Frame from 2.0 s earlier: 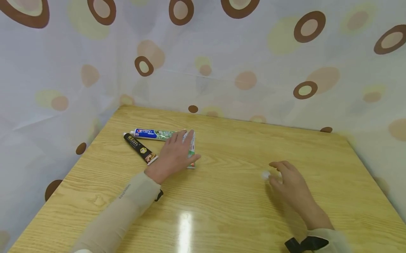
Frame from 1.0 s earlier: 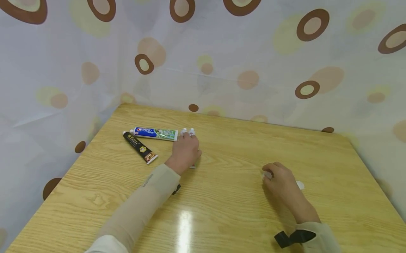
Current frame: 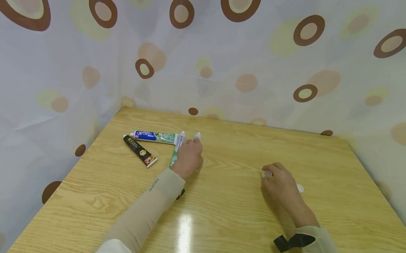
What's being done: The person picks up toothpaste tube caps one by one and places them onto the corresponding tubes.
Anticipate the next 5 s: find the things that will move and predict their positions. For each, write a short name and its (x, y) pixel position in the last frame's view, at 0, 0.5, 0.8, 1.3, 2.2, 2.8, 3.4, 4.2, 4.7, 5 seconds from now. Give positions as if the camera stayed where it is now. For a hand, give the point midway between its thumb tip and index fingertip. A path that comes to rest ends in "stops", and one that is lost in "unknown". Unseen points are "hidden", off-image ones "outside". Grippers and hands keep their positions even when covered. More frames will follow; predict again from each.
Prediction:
white and green toothpaste tube: (195, 148) (203, 152) (202, 150) (199, 149) (203, 150) (209, 151) (211, 153) (215, 156) stops
small white toothpaste cap: (266, 174) (265, 172) (265, 171) (262, 167) (257, 161) (250, 156) (250, 158) (243, 159) stops
left hand: (203, 149) (209, 153) (207, 150) (202, 150) (208, 149) (215, 151) (219, 155) (220, 158) stops
right hand: (266, 171) (264, 168) (264, 168) (261, 162) (256, 158) (251, 154) (251, 155) (245, 155) stops

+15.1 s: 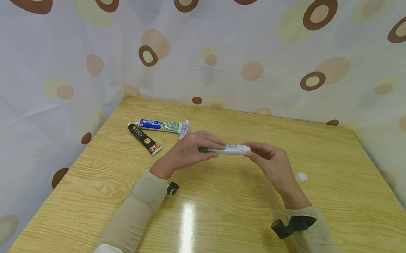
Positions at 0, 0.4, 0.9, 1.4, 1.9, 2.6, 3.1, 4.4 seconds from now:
white and green toothpaste tube: (221, 149) (221, 149) (222, 149) (222, 148) (217, 145) (213, 145) (211, 140) (210, 145)
small white toothpaste cap: (247, 150) (246, 150) (247, 149) (247, 149) (241, 144) (234, 143) (229, 133) (220, 133)
left hand: (225, 152) (225, 152) (226, 152) (227, 151) (224, 148) (220, 147) stops
right hand: (249, 147) (249, 147) (250, 146) (250, 146) (263, 141) (282, 147) (292, 151) (284, 166)

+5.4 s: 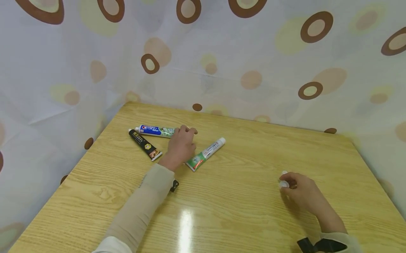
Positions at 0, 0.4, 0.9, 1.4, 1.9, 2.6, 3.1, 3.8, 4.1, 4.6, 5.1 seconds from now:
white and green toothpaste tube: (184, 141) (183, 141) (184, 141) (186, 142) (187, 139) (191, 137) (197, 137) (208, 139) (212, 140) (219, 147) (224, 155)
small white toothpaste cap: (284, 185) (283, 184) (281, 181) (281, 177) (280, 174) (279, 170) (276, 166) (268, 160) (266, 158) (264, 156) (261, 156)
left hand: (200, 138) (194, 141) (192, 141) (192, 141) (194, 136) (203, 130) (208, 133) (218, 138) (221, 140) (225, 149) (228, 156)
right hand: (281, 182) (281, 179) (280, 176) (279, 173) (279, 169) (277, 165) (274, 162) (268, 155) (268, 152) (264, 153) (262, 153)

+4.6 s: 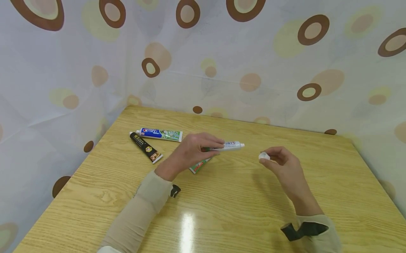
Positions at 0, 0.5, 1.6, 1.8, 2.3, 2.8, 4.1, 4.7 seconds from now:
white and green toothpaste tube: (218, 147) (221, 154) (225, 157) stops
small white toothpaste cap: (264, 157) (260, 157) (251, 159) stops
left hand: (225, 150) (227, 157) (227, 160) stops
right hand: (264, 154) (262, 154) (253, 156) stops

